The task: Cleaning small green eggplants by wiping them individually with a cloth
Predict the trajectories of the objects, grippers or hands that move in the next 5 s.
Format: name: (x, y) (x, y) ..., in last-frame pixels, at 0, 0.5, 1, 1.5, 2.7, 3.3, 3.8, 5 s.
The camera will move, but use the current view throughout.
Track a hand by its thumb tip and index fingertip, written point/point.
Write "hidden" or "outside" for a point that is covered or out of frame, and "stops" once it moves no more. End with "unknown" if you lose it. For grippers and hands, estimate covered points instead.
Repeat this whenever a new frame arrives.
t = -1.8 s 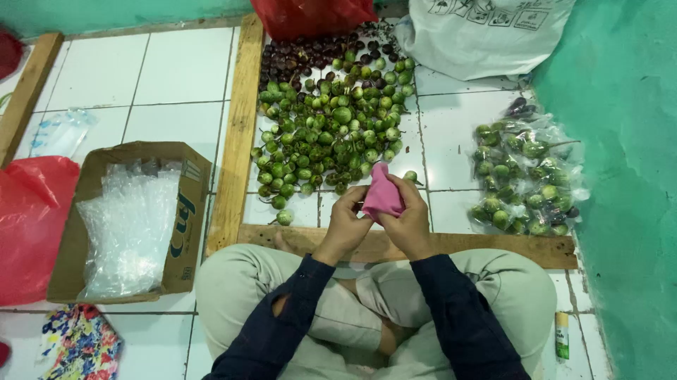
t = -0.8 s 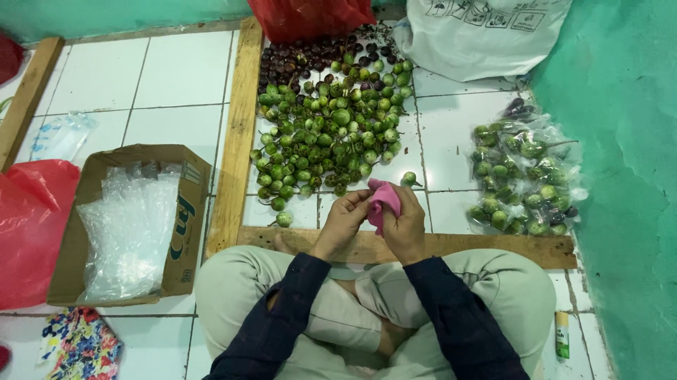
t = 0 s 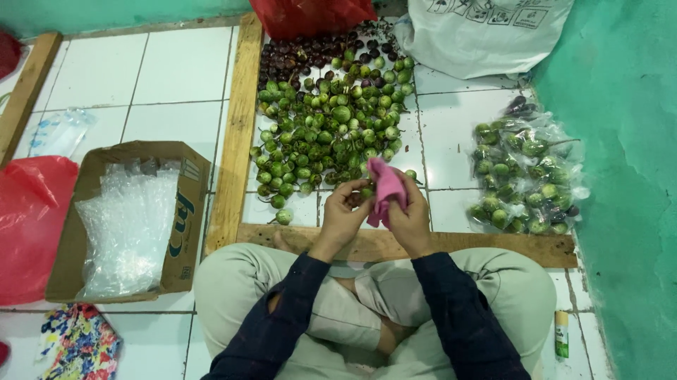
pink cloth: (386, 190) (390, 193) (382, 210) (389, 197) (378, 200) (381, 203) (399, 202) (466, 164)
small green eggplant: (410, 175) (410, 175) (410, 175) (410, 175) (410, 175) (410, 175) hidden (403, 163)
left hand: (377, 200)/(369, 183) (378, 212)/(379, 194) (373, 204)/(374, 179) (378, 205)/(371, 175) (370, 194)/(367, 182) (341, 243)/(339, 236) (359, 247)/(342, 239) (418, 178)/(407, 160)
right hand: (387, 194)/(385, 172) (388, 190)/(386, 184) (382, 201)/(373, 182) (389, 188)/(375, 173) (375, 196)/(373, 181) (404, 194)/(389, 187) (428, 181)/(410, 171) (468, 164)/(459, 168)

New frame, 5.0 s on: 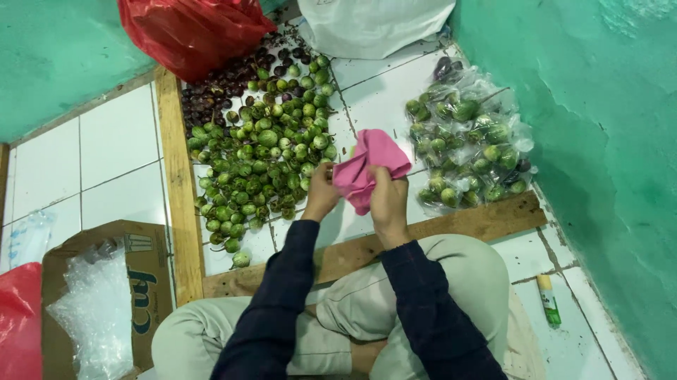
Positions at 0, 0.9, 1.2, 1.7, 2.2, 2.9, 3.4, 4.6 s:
pink cloth: (370, 167) (296, 234) (282, 241) (292, 243) (297, 237) (299, 224) (291, 237) (295, 232)
small green eggplant: (329, 174) (279, 242) (279, 241) (277, 241) (277, 237) (276, 231) hidden hidden
left hand: (354, 183)/(339, 166) (294, 242)/(286, 220) (289, 236)/(277, 213) (297, 238)/(291, 220) (290, 242)/(283, 222) (288, 235)/(278, 214) (289, 237)/(284, 216) (291, 239)/(282, 219)
right hand: (373, 166)/(365, 173) (279, 228)/(274, 225) (279, 236)/(261, 218) (284, 222)/(275, 229) (288, 221)/(283, 223) (300, 211)/(311, 188) (276, 225)/(283, 234) (291, 214)/(290, 222)

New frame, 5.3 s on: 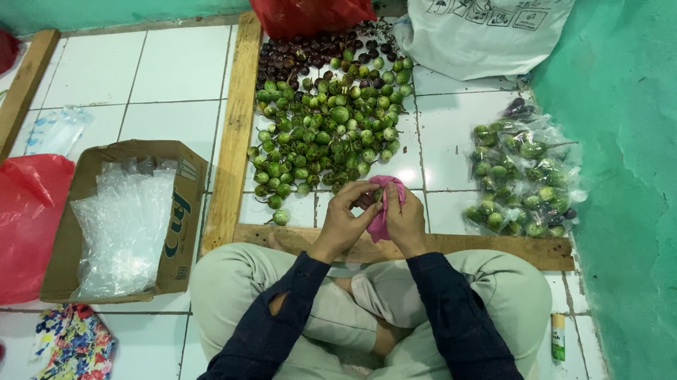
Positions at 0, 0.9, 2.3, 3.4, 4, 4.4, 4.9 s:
pink cloth: (385, 204) (376, 204) (384, 205) (385, 192) (369, 192) (371, 189) (385, 192)
left hand: (379, 203)/(378, 184) (373, 209)/(378, 187) (379, 206)/(379, 186) (379, 212)/(373, 183) (361, 188)/(367, 191) (358, 184)/(364, 192) (365, 197)/(362, 199)
right hand: (391, 184)/(379, 186) (384, 187)/(373, 180) (385, 181)/(377, 185) (376, 197)/(381, 176) (359, 193)/(369, 176) (363, 191)/(368, 170) (385, 184)/(385, 185)

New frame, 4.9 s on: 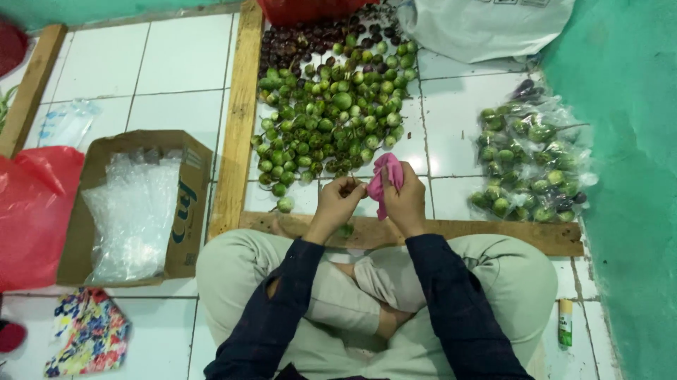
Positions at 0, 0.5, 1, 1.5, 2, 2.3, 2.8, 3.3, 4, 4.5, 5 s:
pink cloth: (385, 179) (387, 192) (390, 199) (388, 199) (386, 196) (382, 193) (383, 183) (384, 177) (386, 182) (383, 182) (378, 177)
small green eggplant: hidden (357, 225) (366, 240) (363, 237) stops
small green eggplant: (307, 177) (307, 177) (307, 177) (307, 177) (311, 175) (314, 173) (318, 171) (376, 175) hidden hidden (375, 170)
left hand: (365, 185)/(363, 187) (362, 231)/(353, 227) (363, 242)/(349, 228) (367, 236)/(349, 225) (314, 187)/(306, 190) (313, 185)/(298, 173) (330, 170)/(323, 167) (377, 183)/(381, 163) (383, 191)/(382, 168) (380, 176)/(379, 169) (373, 165)/(377, 167)
right hand: (385, 171)/(386, 172) (385, 185)/(390, 182) (388, 190)/(394, 189) (387, 192)/(392, 188) (385, 189)/(389, 186) (378, 185)/(386, 182) (398, 172)/(387, 177) (382, 173)/(378, 168) (381, 170)/(378, 170) (386, 165)/(375, 160) (389, 163)/(369, 187)

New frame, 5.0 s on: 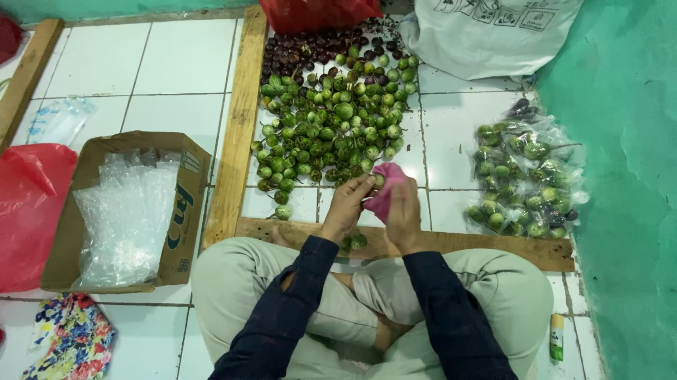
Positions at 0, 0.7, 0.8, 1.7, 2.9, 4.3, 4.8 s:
pink cloth: (385, 190) (401, 192) (400, 189) (389, 202) (391, 199) (390, 194) (390, 190)
left hand: (377, 175)/(380, 177) (373, 183)/(379, 171) (375, 185)/(379, 170) (387, 197)/(389, 181) (385, 196)/(389, 179) (370, 183)/(380, 185) (384, 205)/(382, 188)
right hand: (398, 176)/(375, 199) (417, 180)/(413, 169) (415, 177)/(411, 161) (385, 182)/(377, 183) (388, 177)/(381, 180) (383, 184)/(385, 185) (379, 189)/(386, 178)

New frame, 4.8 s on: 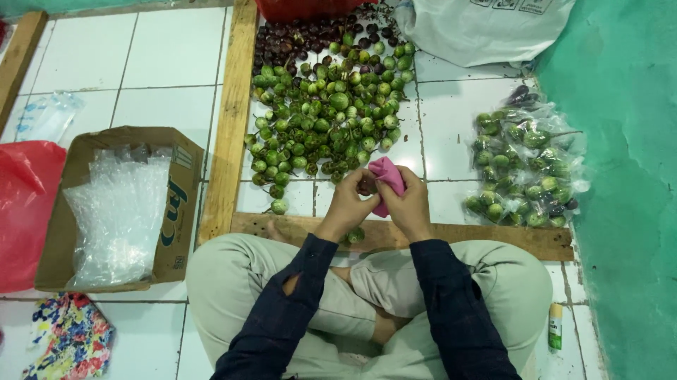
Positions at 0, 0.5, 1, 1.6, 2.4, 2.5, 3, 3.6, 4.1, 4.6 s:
pink cloth: (386, 182) (402, 180) (390, 191) (389, 188) (391, 185) (391, 187) (376, 188) (391, 187) (395, 187) (393, 199)
left hand: (380, 196)/(378, 180) (378, 181)/(380, 167) (384, 186)/(384, 170) (386, 183)/(384, 164) (383, 185)/(377, 170) (383, 182)/(376, 172) (373, 189)/(371, 181) (386, 195)/(379, 180) (389, 188)/(389, 171) (375, 187)/(374, 172)
right hand: (375, 181)/(382, 169) (413, 163)/(404, 162) (386, 173)/(383, 175) (384, 177)/(384, 176) (389, 173)/(387, 171) (390, 170)/(387, 167) (369, 192)/(368, 186) (382, 179)/(386, 176) (400, 160)/(386, 178) (380, 182)/(391, 197)

